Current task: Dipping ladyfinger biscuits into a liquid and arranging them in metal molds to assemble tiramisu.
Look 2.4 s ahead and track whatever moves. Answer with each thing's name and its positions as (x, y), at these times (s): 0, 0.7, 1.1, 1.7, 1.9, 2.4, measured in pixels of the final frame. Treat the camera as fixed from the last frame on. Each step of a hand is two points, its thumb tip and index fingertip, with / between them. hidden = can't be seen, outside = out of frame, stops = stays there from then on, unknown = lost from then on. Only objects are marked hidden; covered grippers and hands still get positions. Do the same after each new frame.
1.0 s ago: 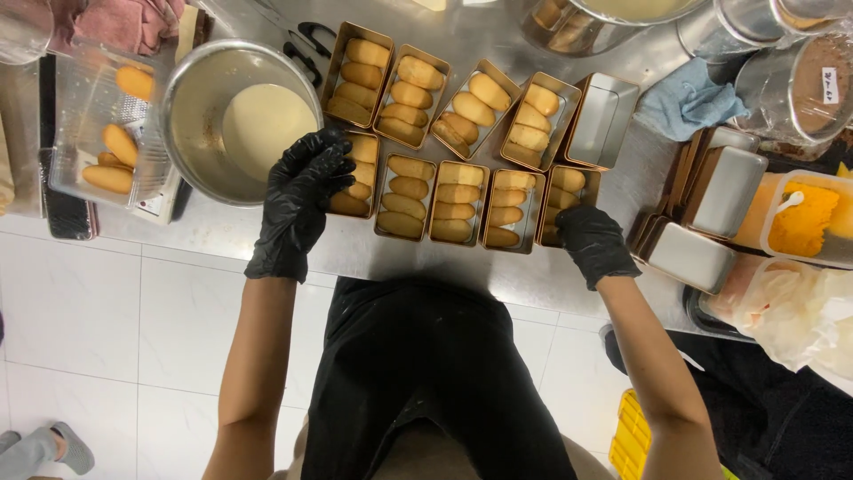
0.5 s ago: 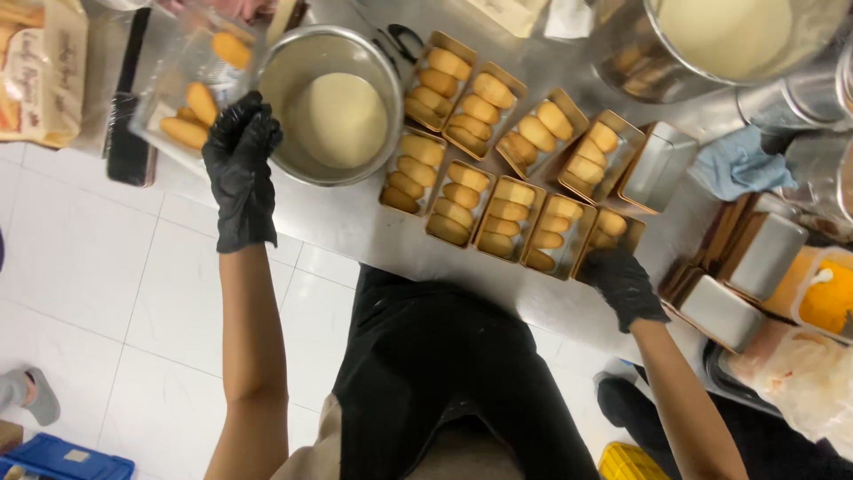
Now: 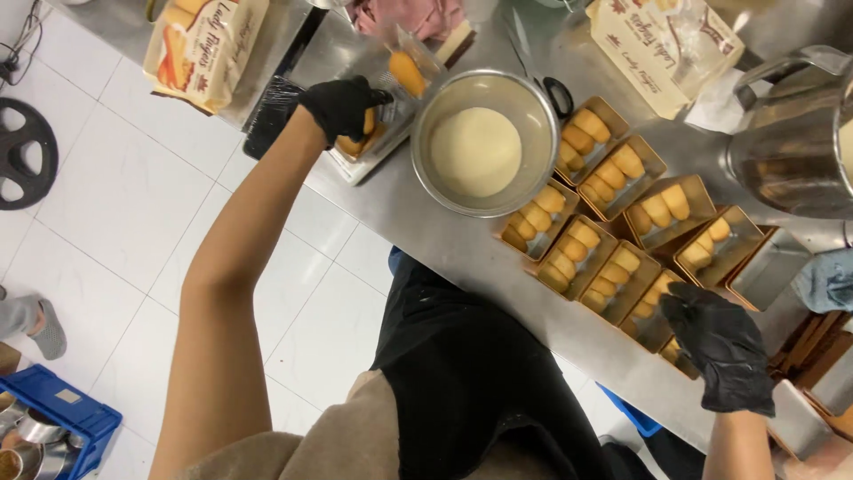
pair of ladyfinger biscuits: hidden hidden (384, 126) (489, 149) (496, 148) hidden
left hand: (361, 137)/(391, 100) (370, 170)/(385, 159) (380, 158)/(401, 130) (489, 151)/(491, 124) (490, 149)/(489, 113) (469, 154)/(472, 155)
right hand: (669, 308)/(673, 288) (478, 201)/(481, 185) (478, 202)/(486, 188) (503, 154)/(507, 135) (516, 144)/(518, 123) (500, 164)/(505, 138)

